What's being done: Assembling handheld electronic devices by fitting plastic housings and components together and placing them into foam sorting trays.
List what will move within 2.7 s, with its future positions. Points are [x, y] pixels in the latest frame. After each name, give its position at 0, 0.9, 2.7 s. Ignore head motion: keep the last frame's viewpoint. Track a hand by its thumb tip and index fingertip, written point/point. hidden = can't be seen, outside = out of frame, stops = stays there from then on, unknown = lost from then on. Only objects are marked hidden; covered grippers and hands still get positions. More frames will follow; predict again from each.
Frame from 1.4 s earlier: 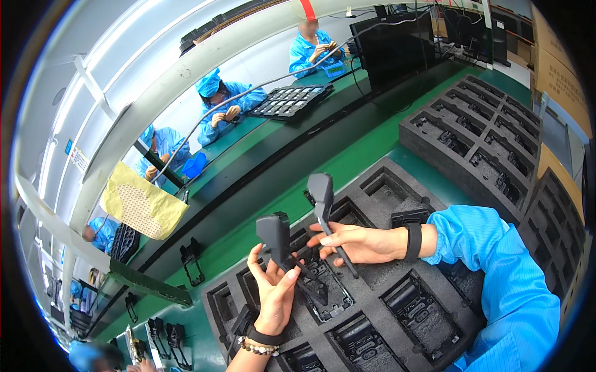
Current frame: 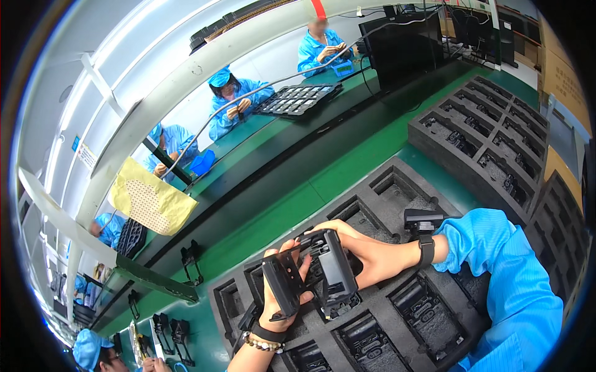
black plastic device housing: [281, 282] [278, 256] [243, 229]
black plastic device housing: [332, 265] [321, 211] [318, 175]
left hand: [317, 302]/[277, 247] [305, 288]/[280, 235] [232, 224]/[230, 218]
right hand: [340, 289]/[311, 237] [328, 265]/[316, 207] [315, 162]/[307, 160]

